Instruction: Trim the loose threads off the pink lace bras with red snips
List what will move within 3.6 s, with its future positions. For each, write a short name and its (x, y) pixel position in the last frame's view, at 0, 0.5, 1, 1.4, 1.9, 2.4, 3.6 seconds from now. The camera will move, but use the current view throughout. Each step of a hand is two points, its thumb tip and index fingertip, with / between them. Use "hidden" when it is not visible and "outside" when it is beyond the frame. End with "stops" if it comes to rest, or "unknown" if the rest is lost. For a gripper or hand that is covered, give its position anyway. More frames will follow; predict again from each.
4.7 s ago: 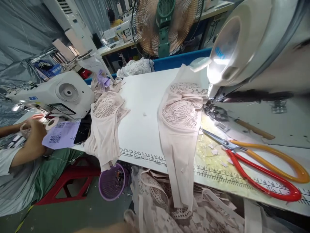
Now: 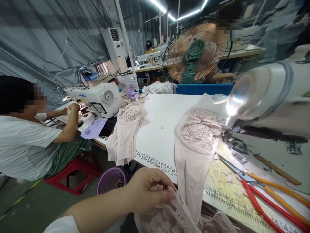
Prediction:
pink lace bra: (167, 219) outside outside (202, 225) (190, 220) (176, 223) outside
left hand: (177, 199)/(174, 192) (211, 215)/(217, 193) (207, 209)/(212, 181) (202, 207)/(190, 209) (197, 194)/(188, 203) (163, 175)/(166, 180) unknown

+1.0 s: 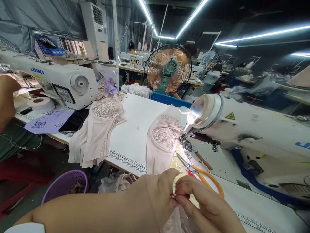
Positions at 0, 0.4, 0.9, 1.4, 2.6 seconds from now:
pink lace bra: (175, 221) (169, 214) (161, 212) (148, 218) (174, 222)
left hand: (171, 198)/(176, 175) (169, 197)/(160, 202) (166, 187)/(159, 197) (139, 174)/(142, 179) unknown
right hand: (181, 200)/(181, 207) (175, 187)/(175, 197) (171, 182)/(170, 192) (169, 217)/(165, 218) outside

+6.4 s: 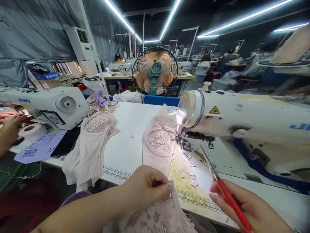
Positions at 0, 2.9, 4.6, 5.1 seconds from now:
red and orange handled scissors: (225, 191) hidden outside outside
pink lace bra: (160, 217) (141, 231) outside outside
left hand: (170, 191)/(161, 198) (171, 215)/(161, 210) (143, 195)/(148, 199) outside

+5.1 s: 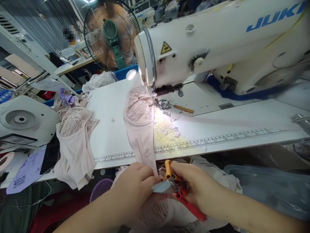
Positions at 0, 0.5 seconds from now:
left hand: (166, 192)/(163, 186) (159, 185)/(160, 190)

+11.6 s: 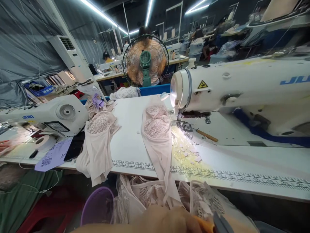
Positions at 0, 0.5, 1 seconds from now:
pink lace bra: hidden (189, 230) outside

